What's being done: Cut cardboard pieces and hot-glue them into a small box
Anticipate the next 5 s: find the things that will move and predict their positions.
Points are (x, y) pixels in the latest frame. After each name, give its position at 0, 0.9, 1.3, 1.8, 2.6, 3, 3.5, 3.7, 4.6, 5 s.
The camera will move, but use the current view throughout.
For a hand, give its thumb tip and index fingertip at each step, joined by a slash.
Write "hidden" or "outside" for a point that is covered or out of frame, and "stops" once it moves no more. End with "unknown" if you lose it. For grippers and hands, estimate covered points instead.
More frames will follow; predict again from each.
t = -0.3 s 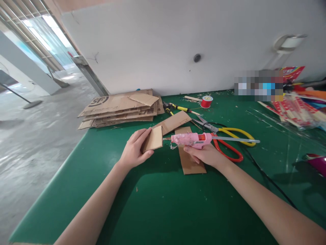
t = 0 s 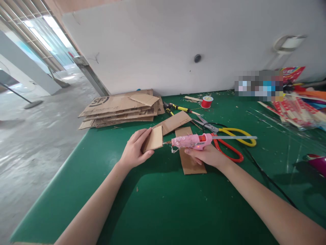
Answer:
pink hot glue gun: (192, 142) (191, 138) (191, 136) (192, 135) (192, 136) (191, 136) (192, 135) (192, 135) (192, 134) (191, 139)
left hand: (155, 151)/(152, 128) (155, 153)/(153, 128) (154, 156)/(154, 130) stops
right hand: (183, 151)/(191, 159) (181, 147)/(198, 161) (181, 144)/(192, 155) (182, 142)/(196, 157) (182, 145)/(197, 159) (182, 144)/(195, 157) (182, 144)/(194, 155) (181, 144)/(196, 157) (182, 143)/(197, 156) (182, 148)/(189, 156)

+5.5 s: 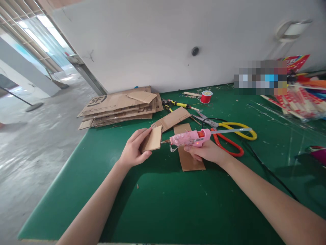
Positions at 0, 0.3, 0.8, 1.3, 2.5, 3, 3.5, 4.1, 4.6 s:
pink hot glue gun: (190, 138) (191, 135) (190, 135) (190, 138) (190, 132) (201, 90) (197, 93) stops
brown cardboard strip: (150, 140) (151, 140) (150, 140) (150, 140) (151, 140) (157, 148) (155, 145) stops
left hand: (152, 153)/(152, 128) (152, 153)/(152, 128) (152, 153)/(152, 128) (152, 153)/(152, 128) (152, 153)/(152, 128) (159, 165)/(158, 133) (158, 160)/(158, 133) (159, 159)/(159, 134) (159, 157)/(158, 134)
right hand: (182, 149)/(181, 150) (182, 145)/(191, 154) (181, 145)/(193, 154) (182, 148)/(179, 149) (180, 140)/(195, 151) (200, 107)/(201, 109) unknown

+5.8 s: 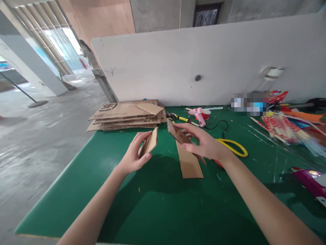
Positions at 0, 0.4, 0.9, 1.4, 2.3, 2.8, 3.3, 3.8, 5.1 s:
brown cardboard strip: (150, 143) (153, 144) (151, 145) (151, 145) (153, 147) stops
brown cardboard strip: (184, 140) (177, 145) (175, 146) (174, 146) (175, 148) (174, 148) (175, 149) stops
left hand: (152, 155)/(153, 133) (154, 157)/(155, 135) (154, 157)/(154, 134) (153, 157)/(154, 134) (155, 160)/(156, 136) (156, 161)/(155, 136) (157, 161)/(156, 137) (157, 162)/(157, 138) (158, 161)/(158, 139)
right hand: (181, 144)/(174, 125) (177, 155)/(168, 135) (175, 156)/(165, 135) (175, 157)/(165, 136) (176, 159)/(166, 140) (176, 160)/(166, 141) (178, 161)/(167, 142) stops

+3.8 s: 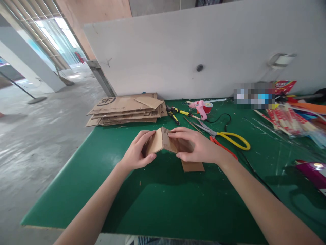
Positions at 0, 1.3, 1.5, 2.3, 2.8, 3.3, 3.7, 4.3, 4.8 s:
brown cardboard strip: (153, 144) (153, 143) (153, 143) (154, 143) (154, 143) (154, 141) (155, 139) (135, 150) (131, 130)
brown cardboard strip: (176, 144) (177, 144) (176, 144) (176, 144) (177, 144) (178, 143) (179, 140) (187, 158) (184, 157)
left hand: (157, 156)/(156, 131) (157, 155)/(158, 132) (157, 155)/(158, 132) (158, 155)/(158, 133) (158, 155)/(159, 133) (158, 154)/(158, 131) (158, 152)/(157, 126) (140, 123)/(154, 133) (136, 131)/(145, 123)
right hand: (178, 155)/(167, 137) (178, 155)/(168, 137) (178, 154)/(168, 137) (178, 155)/(168, 137) (178, 155)/(168, 138) (181, 153)/(169, 133) (181, 150)/(170, 129) (177, 137)/(168, 135) (177, 131)/(166, 138)

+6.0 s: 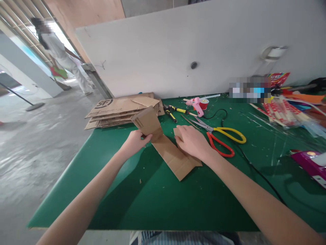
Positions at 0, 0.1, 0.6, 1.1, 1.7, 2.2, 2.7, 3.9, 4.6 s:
brown cardboard strip: (173, 157) (172, 157) (172, 157) (172, 157) (172, 158) (172, 158) (171, 158) (163, 140) (164, 139)
left hand: (152, 136)/(148, 142) (152, 135)/(147, 142) (153, 136)/(146, 141) (152, 135)/(146, 141) (153, 135)/(148, 142) (153, 134)/(148, 141) (152, 135)/(147, 142) (160, 136)/(157, 126) (161, 137)/(156, 128)
right hand: (176, 137)/(176, 131) (180, 138)/(183, 132) (179, 141)/(184, 127) (173, 141)/(181, 121) (166, 149)/(166, 138) (166, 149)/(166, 138) (166, 149)/(166, 138) (176, 144)/(171, 131) (176, 144)/(171, 130)

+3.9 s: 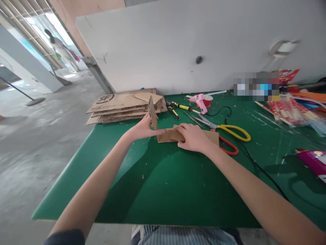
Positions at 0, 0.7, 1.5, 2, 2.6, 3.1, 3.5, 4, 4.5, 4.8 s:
pink hot glue gun: (199, 101) (199, 101) (199, 101) (197, 104) (193, 106) (174, 123) (170, 123) stops
brown cardboard strip: (167, 136) (168, 135) (173, 133) (178, 131) (178, 131) (168, 136) stops
brown cardboard strip: (195, 138) (196, 138) (195, 148) stops
left hand: (164, 132)/(160, 122) (165, 133)/(159, 124) (165, 133)/(159, 123) (165, 132)/(159, 118) (163, 130)/(159, 113) (160, 132)/(159, 114) stops
right hand: (180, 141)/(174, 127) (179, 140)/(175, 127) (176, 148)/(174, 134) unknown

